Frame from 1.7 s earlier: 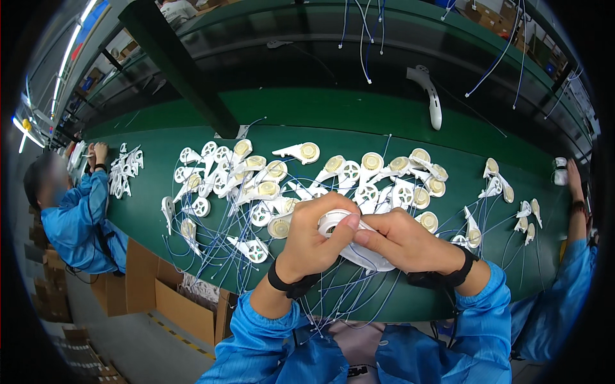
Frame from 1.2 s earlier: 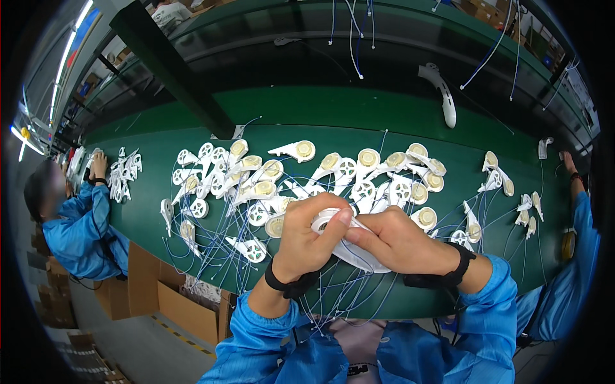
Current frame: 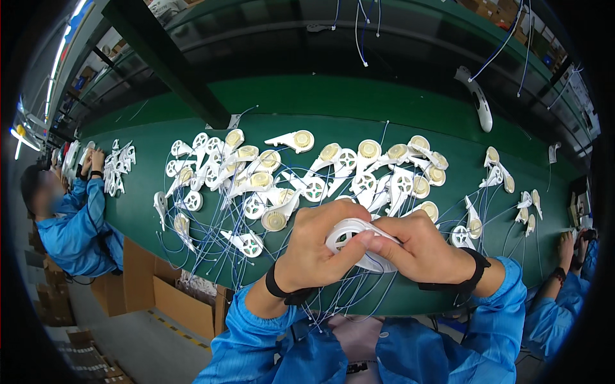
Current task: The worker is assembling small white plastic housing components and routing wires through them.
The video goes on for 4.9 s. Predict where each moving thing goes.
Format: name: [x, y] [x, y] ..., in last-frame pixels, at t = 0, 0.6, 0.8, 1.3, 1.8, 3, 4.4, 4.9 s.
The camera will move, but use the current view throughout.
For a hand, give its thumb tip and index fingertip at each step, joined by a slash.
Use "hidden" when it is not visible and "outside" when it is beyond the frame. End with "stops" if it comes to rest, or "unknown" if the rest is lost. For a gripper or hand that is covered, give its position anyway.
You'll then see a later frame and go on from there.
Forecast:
curved white plastic housing: [367, 250] [441, 104] [452, 103] [452, 103] [452, 103] [460, 86] hidden hidden
curved white plastic housing: [479, 97] [479, 97] [492, 93] [462, 71] [311, 196] [337, 185] [321, 178] [260, 235]
left hand: [367, 239]/[364, 220] [355, 206]/[345, 169] [360, 208]/[355, 175] [344, 198]/[337, 159] [317, 182]/[323, 172] [341, 195]/[347, 181] [355, 197]/[355, 172] [430, 294]/[397, 143]
right hand: [369, 244]/[367, 245] [453, 73]/[444, 84] [492, 112]/[505, 107] [456, 128]/[452, 118] [503, 106]/[506, 100] [447, 72]/[447, 70] [492, 116]/[492, 108] [486, 117]/[484, 113]

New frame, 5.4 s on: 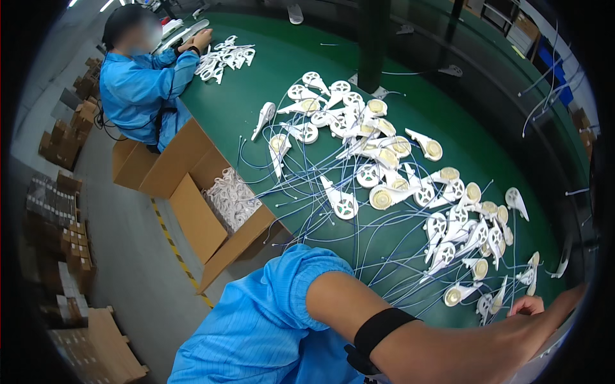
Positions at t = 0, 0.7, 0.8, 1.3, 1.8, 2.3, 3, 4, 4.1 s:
curved white plastic housing: hidden [515, 285] [480, 262] [454, 205] [435, 154] [492, 165] [460, 257] [478, 251] [479, 256]
white wired speaker insert: [515, 200] [494, 240] [493, 233] [487, 197] [523, 198] [510, 215] [511, 226] [529, 291] [529, 297]
right hand: [524, 323]/[528, 314] [508, 259]/[510, 250] [509, 237]/[511, 221] [491, 210]/[491, 195] [535, 206]/[528, 200] [525, 214]/[516, 204] [521, 233]/[509, 224] [526, 301]/[540, 279] [524, 305]/[540, 284]

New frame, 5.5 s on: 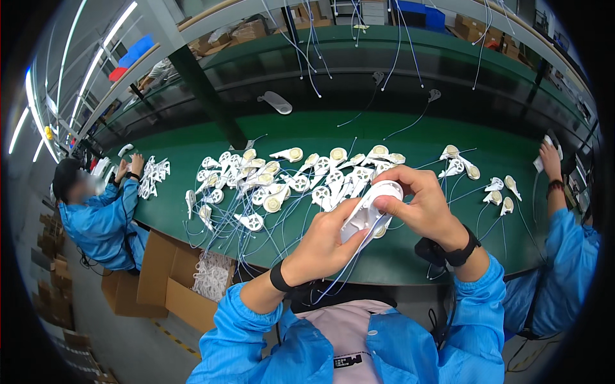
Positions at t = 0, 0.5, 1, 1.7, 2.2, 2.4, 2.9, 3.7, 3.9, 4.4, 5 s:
curved white plastic housing: [365, 215] [381, 167] [380, 100] [432, 112] stops
curved white plastic housing: [276, 102] [276, 102] [276, 102] [319, 99] [335, 101] [336, 92] [284, 120] [302, 205] [301, 196] [288, 183] [297, 178]
white wired speaker insert: [385, 196] [389, 175] hidden hidden hidden hidden hidden hidden hidden hidden hidden
white wired speaker insert: [378, 77] [378, 77] [378, 77] [378, 77] [378, 77] [405, 57] [387, 89] [324, 191] [313, 197] stops
left hand: [367, 231]/[369, 201] [389, 197]/[381, 187] [342, 148]/[330, 117] [308, 119]/[317, 99] [333, 110]/[342, 101] [335, 106]/[344, 92] [296, 133]/[288, 116] [293, 198]/[302, 191] [301, 196]/[306, 186] [295, 196]/[298, 178] [310, 196]/[307, 174]
right hand: [377, 199]/[377, 181] [381, 176]/[386, 180] [411, 96]/[411, 115] [464, 123]/[471, 123] [429, 107]/[438, 110] [432, 98]/[440, 101] [438, 97]/[439, 97] [411, 224]/[412, 217] [404, 187]/[407, 185] [360, 150]/[361, 148] [359, 164]/[354, 152]

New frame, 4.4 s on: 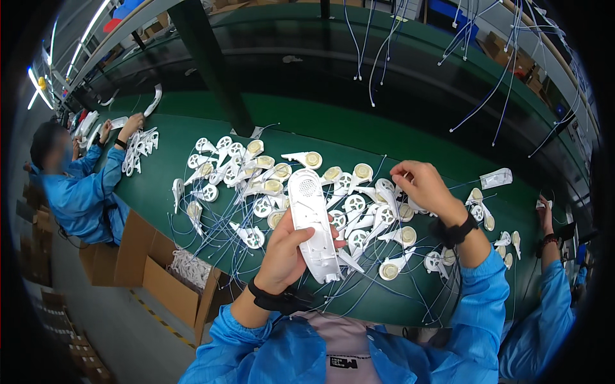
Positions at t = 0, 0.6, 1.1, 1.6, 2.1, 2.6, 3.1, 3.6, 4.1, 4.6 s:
curved white plastic housing: [313, 227] [318, 212] [354, 226] [354, 223] [356, 223] [370, 234] [366, 236] [366, 234] [429, 153] [486, 145]
white wired speaker insert: [385, 190] [393, 181] [375, 198] [372, 199] [374, 201] [388, 209] [384, 217] [379, 223] hidden hidden
left hand: [313, 230]/[319, 205] [328, 229]/[327, 196] [356, 241]/[363, 202] [364, 232]/[360, 199] [364, 234]/[364, 203] [372, 247]/[376, 225] [376, 250]/[373, 237] [377, 250]/[371, 232] [353, 226]/[338, 184] [324, 220]/[326, 208]
right hand: [392, 179]/[392, 174] [390, 199]/[385, 179] [378, 214]/[380, 182] [375, 217]/[378, 185] [371, 216]/[381, 188] [375, 210]/[377, 204] [375, 220]/[376, 222] [366, 233]/[369, 228] [465, 137]/[467, 160] [503, 152]/[509, 157]

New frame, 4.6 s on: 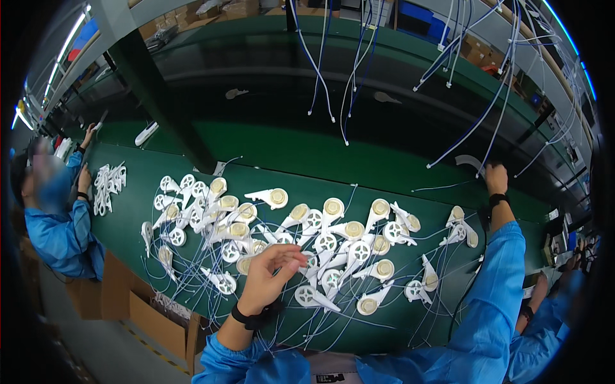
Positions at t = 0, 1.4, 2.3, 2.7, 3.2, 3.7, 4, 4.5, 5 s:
curved white plastic housing: [470, 161] [479, 170] [479, 170] hidden hidden hidden hidden hidden hidden
curved white plastic housing: [146, 133] [146, 133] [146, 133] [146, 133] [146, 133] [146, 133] [146, 133] [146, 133] [275, 130]
white wired speaker insert: [234, 94] [234, 94] [234, 94] [234, 94] [328, 177] [330, 303] [341, 309] [357, 316] [371, 322]
left hand: [297, 263]/[299, 249] [297, 265]/[299, 258] [310, 259]/[314, 251] [307, 249]/[312, 243] [304, 233]/[309, 232] [299, 225]/[306, 225] [293, 232]/[299, 233] [264, 190]/[264, 188] [260, 156]/[253, 143]
right hand: [487, 161]/[493, 165] [360, 108]/[364, 101] [382, 123]/[383, 114] [387, 129]/[392, 122] [388, 189]/[391, 187] [382, 278]/[381, 279] [359, 334]/[357, 332] [361, 318]/[360, 306] [381, 316]/[382, 309]

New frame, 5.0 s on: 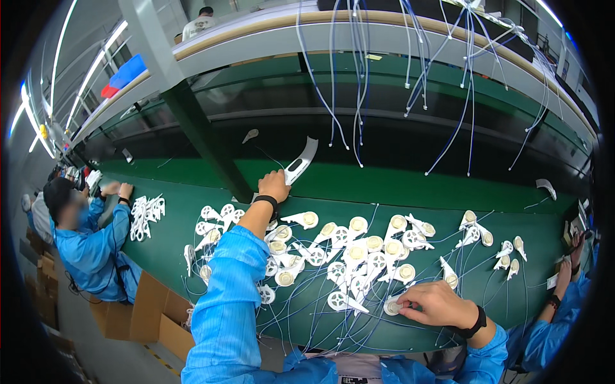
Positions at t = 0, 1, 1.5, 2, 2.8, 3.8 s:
curved white plastic housing: [300, 163] [265, 286] [293, 264] [324, 259] [340, 271] [347, 278]
white wired speaker insert: [393, 305] [491, 233] [501, 227] [533, 240] [370, 255] [374, 257]
left hand: [288, 188]/[281, 177] [256, 268]/[255, 266] [306, 270]/[306, 266] [320, 276]/[322, 265] [344, 283]/[339, 264] [353, 293]/[345, 278]
right hand: [405, 310]/[405, 305] [485, 242]/[487, 228] [492, 233]/[496, 226] [520, 244]/[520, 231] [377, 259]/[379, 242] [363, 262]/[364, 250]

